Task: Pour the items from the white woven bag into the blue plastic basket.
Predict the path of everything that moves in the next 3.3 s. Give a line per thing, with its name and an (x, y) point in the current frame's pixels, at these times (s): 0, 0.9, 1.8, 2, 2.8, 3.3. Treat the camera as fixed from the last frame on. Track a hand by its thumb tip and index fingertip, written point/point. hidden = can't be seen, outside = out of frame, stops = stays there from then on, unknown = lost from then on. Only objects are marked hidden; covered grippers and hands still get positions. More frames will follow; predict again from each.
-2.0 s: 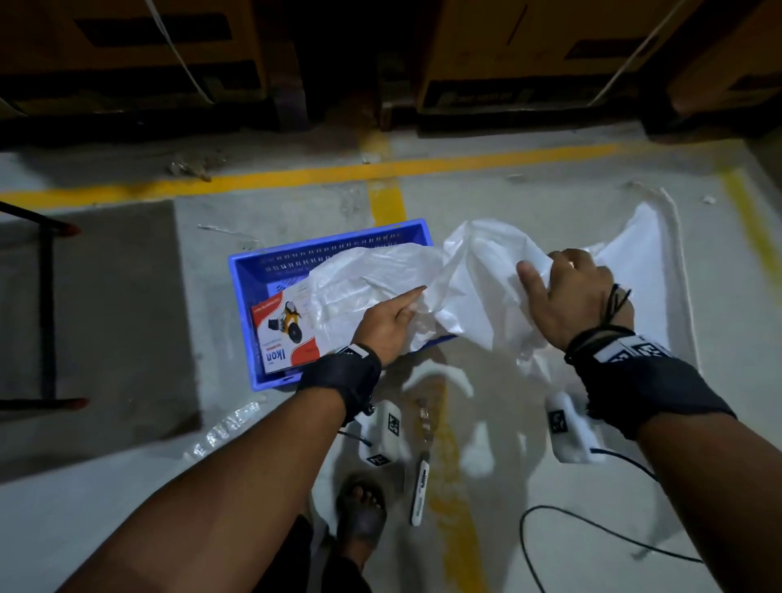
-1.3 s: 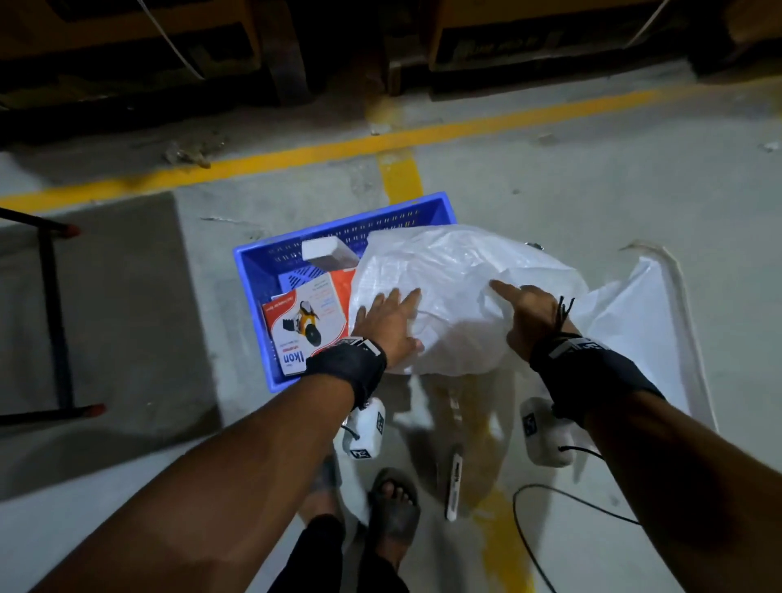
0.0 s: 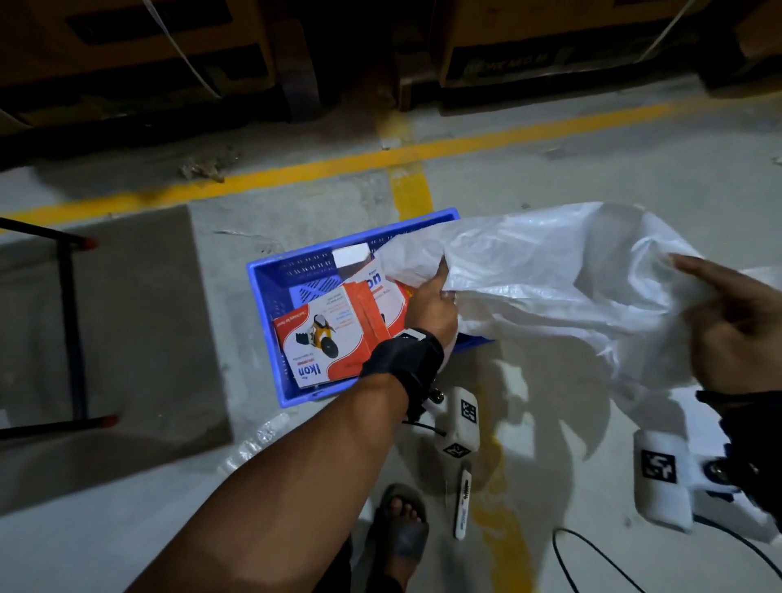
white woven bag: (574, 281) (580, 276) (538, 268) (541, 278) (531, 322) (530, 327)
left hand: (447, 291)/(449, 253) (498, 261)/(496, 228) (517, 298)/(526, 263) (503, 295)/(500, 253) (390, 325)/(382, 325) (471, 394)/(462, 339)
right hand: (700, 304)/(674, 255) (700, 290)/(660, 245) (565, 316)/(582, 253) (605, 313)/(605, 248) (519, 411)/(482, 367) (536, 380)/(496, 341)

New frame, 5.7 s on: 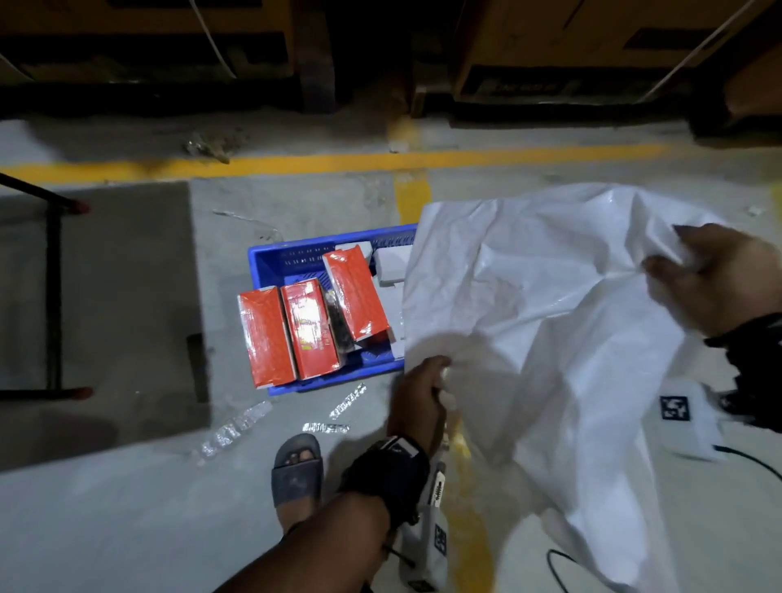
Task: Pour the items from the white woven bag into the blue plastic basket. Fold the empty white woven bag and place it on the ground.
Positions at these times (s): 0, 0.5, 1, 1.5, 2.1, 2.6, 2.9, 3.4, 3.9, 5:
white woven bag: (550, 336) (519, 349) (582, 356) (625, 377) (585, 376) (737, 282) outside hidden hidden hidden
left hand: (428, 393)/(450, 363) (415, 393)/(430, 368) (441, 396)/(433, 372) (578, 509)/(508, 409) (511, 453)/(517, 447) (524, 312)/(542, 326) (618, 283)/(528, 361) unknown
right hand: (644, 257)/(660, 236) (630, 313)/(628, 288) (731, 334)/(729, 308) outside/(773, 339) (720, 289)/(762, 266) outside unknown

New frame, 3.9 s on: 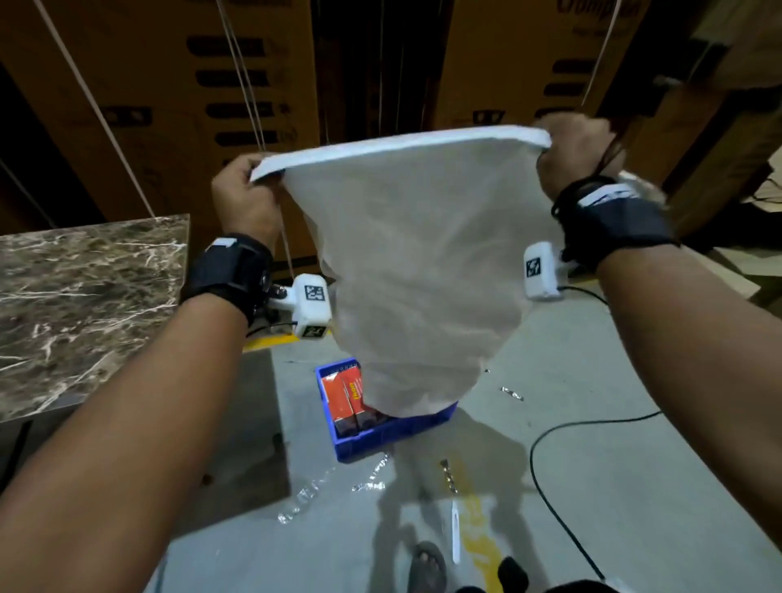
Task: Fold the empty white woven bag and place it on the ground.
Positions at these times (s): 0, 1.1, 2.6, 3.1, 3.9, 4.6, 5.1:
white woven bag: (415, 263) (423, 344) (380, 290) (424, 351) (437, 343) (381, 374) (419, 351)
left hand: (281, 185)/(282, 172) (360, 190)/(371, 167) (246, 230)/(239, 265) (277, 288)/(256, 280) (289, 274)/(294, 283) (373, 227)/(389, 239) (360, 320)/(354, 295)
right hand: (553, 148)/(537, 135) (499, 226)/(495, 217) (491, 264)/(489, 284) (538, 252)/(532, 269) (580, 249)/(569, 244) (439, 315)/(429, 276) (465, 204)/(468, 212)

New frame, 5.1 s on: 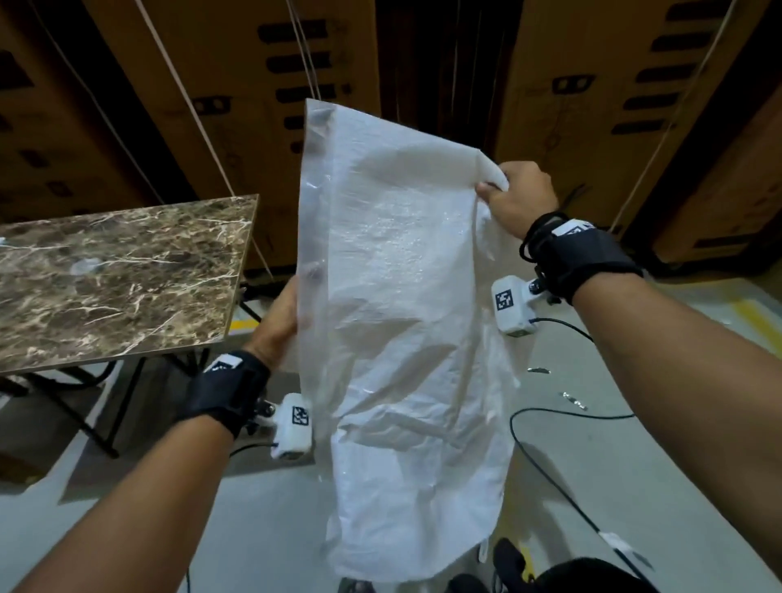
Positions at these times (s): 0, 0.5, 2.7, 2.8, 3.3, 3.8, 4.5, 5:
white woven bag: (403, 342) (433, 337) (333, 262) (343, 287) (429, 387) outside outside outside
left hand: (315, 306)/(340, 280) (378, 325)/(374, 297) (198, 195)/(200, 170) (194, 215)/(198, 204) (338, 284)/(332, 293) (470, 550)/(482, 539) outside/(690, 549) (728, 555)/(731, 505)
right hand: (480, 187)/(483, 195) (507, 191)/(515, 190) (478, 282)/(464, 273) (477, 274)/(476, 271) (552, 410)/(609, 351) outside outside outside

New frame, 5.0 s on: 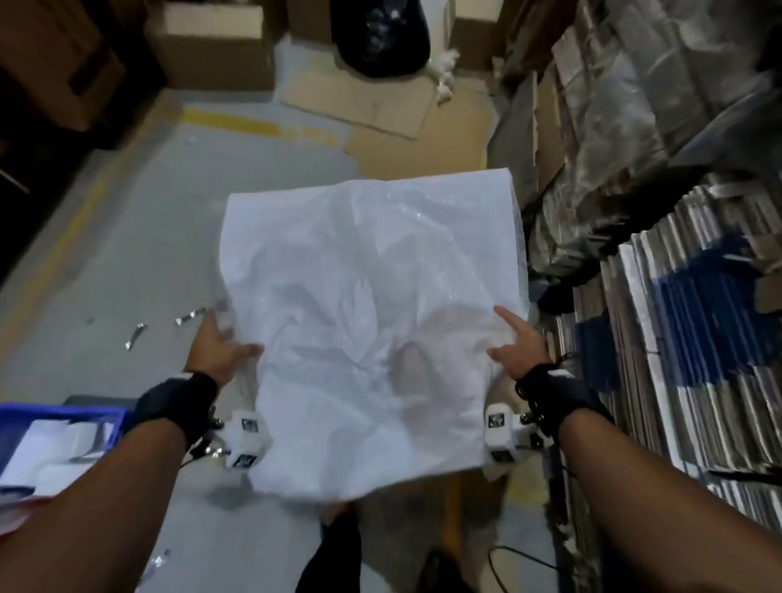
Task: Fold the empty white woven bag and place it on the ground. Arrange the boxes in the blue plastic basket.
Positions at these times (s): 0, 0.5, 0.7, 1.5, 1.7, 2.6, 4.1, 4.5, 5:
white woven bag: (373, 330) (376, 319) (382, 311) (423, 308) (424, 308) (419, 295) stops
left hand: (265, 354)/(236, 314) (298, 340)/(291, 316) (314, 330)/(300, 309) (373, 312)/(369, 302) (379, 353)/(378, 340) (310, 329)/(294, 303) outside outside outside
right hand: (495, 354)/(496, 313) (454, 320)/(463, 304) (450, 317)/(458, 305) (424, 334)/(437, 317) (403, 354)/(411, 331) (387, 316)/(411, 281) outside outside outside

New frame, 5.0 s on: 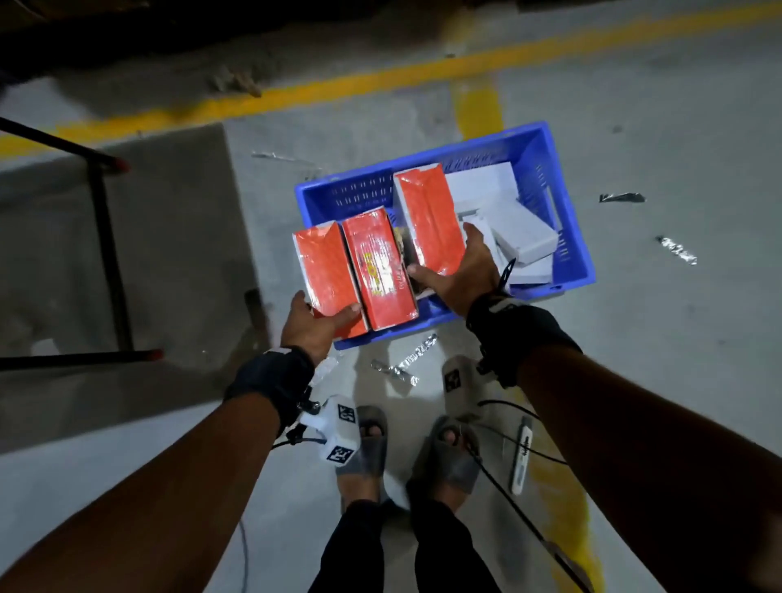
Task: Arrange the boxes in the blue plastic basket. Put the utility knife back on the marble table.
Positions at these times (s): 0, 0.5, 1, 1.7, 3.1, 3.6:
red and white Ikon box: (328, 276) (391, 225) (393, 192) (393, 203) hidden (430, 262)
red and white Ikon box: (379, 269) (452, 232) (428, 232) (431, 244) stops
red and white Ikon box: (430, 220) (497, 203) (506, 223) (502, 231) (466, 207) (466, 207)
white utility knife: (522, 456) (522, 456) (522, 456) (522, 456) (526, 443) (555, 490)
left hand: (356, 307)/(320, 294) (418, 307)/(381, 248) (378, 247)/(367, 191) (378, 302)/(375, 253) (461, 454)/(466, 438) (478, 472)/(480, 461)
right hand: (409, 276)/(455, 239) (470, 244)/(490, 239) (537, 211)/(543, 228) (508, 254)/(526, 239) (515, 459)/(526, 457) (536, 492)/(538, 495)

